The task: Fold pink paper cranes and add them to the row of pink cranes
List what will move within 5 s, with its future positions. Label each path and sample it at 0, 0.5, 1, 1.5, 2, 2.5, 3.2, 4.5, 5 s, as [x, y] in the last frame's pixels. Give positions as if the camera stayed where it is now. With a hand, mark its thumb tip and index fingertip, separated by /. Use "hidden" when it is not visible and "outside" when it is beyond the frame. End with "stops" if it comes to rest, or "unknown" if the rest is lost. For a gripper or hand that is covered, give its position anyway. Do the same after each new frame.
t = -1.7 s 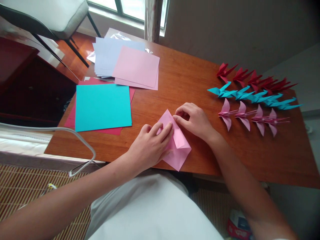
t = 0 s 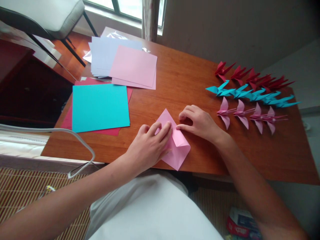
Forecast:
left hand: [169, 146]/[172, 129] [169, 145]/[172, 129] [169, 146]/[173, 129] [169, 146]/[173, 128] [161, 134]/[159, 117] [159, 128]/[154, 112] [163, 126]/[162, 117] [161, 144]/[172, 126] [160, 144]/[172, 126]
right hand: [175, 126]/[181, 123] [165, 105]/[171, 107] [174, 125]/[181, 120] [182, 115]/[181, 118] [183, 129]/[182, 120] [191, 128]/[186, 121] [177, 133]/[172, 121] [174, 127]/[171, 112] [175, 128]/[170, 113]

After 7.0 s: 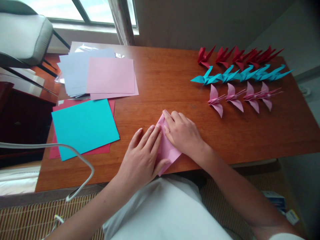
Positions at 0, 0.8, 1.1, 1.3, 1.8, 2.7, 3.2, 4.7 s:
pink paper square with creases: [163, 141] [163, 141] [163, 141] [163, 141] [163, 141] [163, 143] [164, 141] [170, 147]
left hand: [167, 158]/[163, 132] [167, 158]/[163, 132] [168, 158]/[163, 131] [169, 159]/[163, 131] [170, 158]/[163, 131] [170, 162]/[164, 136] [170, 161]/[164, 135] [157, 151]/[163, 135]
right hand: [165, 126]/[164, 111] [165, 125]/[164, 110] [165, 123]/[164, 109] [161, 120]/[163, 107] [164, 110]/[166, 107] [161, 115]/[166, 109] [156, 125]/[164, 107] [163, 114]/[165, 110]

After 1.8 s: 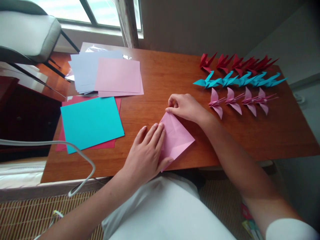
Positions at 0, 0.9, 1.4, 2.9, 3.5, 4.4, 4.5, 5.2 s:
pink paper square with creases: [165, 139] [166, 141] [166, 139] [172, 145] [174, 145] stops
left hand: [171, 156]/[166, 129] [172, 159]/[166, 134] [172, 158]/[166, 133] [160, 147]/[166, 133] [165, 153]/[171, 138] [174, 162]/[174, 143] stops
right hand: [168, 109]/[169, 107] [164, 114]/[169, 108] [159, 124]/[167, 107] [166, 114]/[168, 110] [169, 123]/[167, 112] [165, 133]/[164, 113] [165, 133]/[164, 113] [174, 114]/[171, 108]

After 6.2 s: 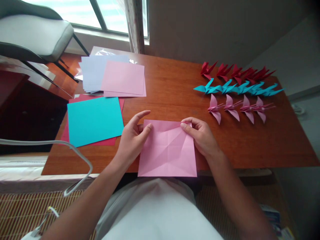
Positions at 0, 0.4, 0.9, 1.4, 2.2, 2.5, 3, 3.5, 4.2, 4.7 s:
pink paper square with creases: [167, 147] [169, 139] [168, 139] [166, 140] [163, 141] stops
left hand: [155, 126]/[152, 113] [152, 128]/[152, 113] [160, 135]/[157, 119] [160, 136]/[158, 116] [155, 129]/[156, 115] [155, 129]/[155, 115] [155, 129]/[156, 115] [155, 129]/[155, 115] [155, 128]/[155, 114] [158, 138]/[161, 126]
right hand: [180, 125]/[181, 126] [183, 122]/[183, 123] [179, 128]/[183, 127] [179, 135]/[176, 130] [178, 136]/[170, 125] [178, 138]/[165, 131] [174, 142]/[164, 136] stops

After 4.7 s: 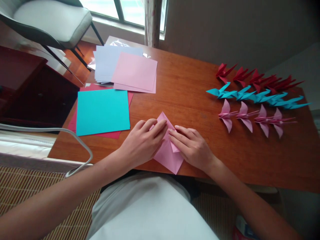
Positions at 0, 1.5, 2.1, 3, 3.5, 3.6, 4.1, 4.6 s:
left hand: [162, 137]/[167, 126] [165, 144]/[170, 129] [165, 144]/[170, 129] [165, 145]/[170, 129] [165, 145]/[170, 129] [165, 145]/[170, 129] [164, 145]/[170, 129] [163, 143]/[169, 128]
right hand: [177, 144]/[167, 139] [164, 109]/[167, 111] [173, 129]/[177, 125] [165, 110]/[170, 111] [174, 129]/[180, 125] [173, 125]/[179, 123] [161, 105]/[168, 107] [176, 133]/[175, 123]

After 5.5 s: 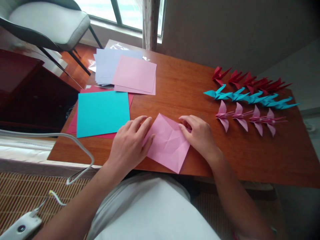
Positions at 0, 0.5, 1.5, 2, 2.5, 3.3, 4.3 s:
left hand: [153, 135]/[152, 120] [148, 131]/[143, 116] [153, 138]/[160, 122] [161, 144]/[168, 127] [161, 149]/[173, 131] [173, 163]/[174, 136] [170, 164]/[174, 138]
right hand: [181, 125]/[178, 122] [183, 132]/[174, 125] [173, 131]/[170, 120] [177, 132]/[173, 122] [178, 129]/[173, 116] stops

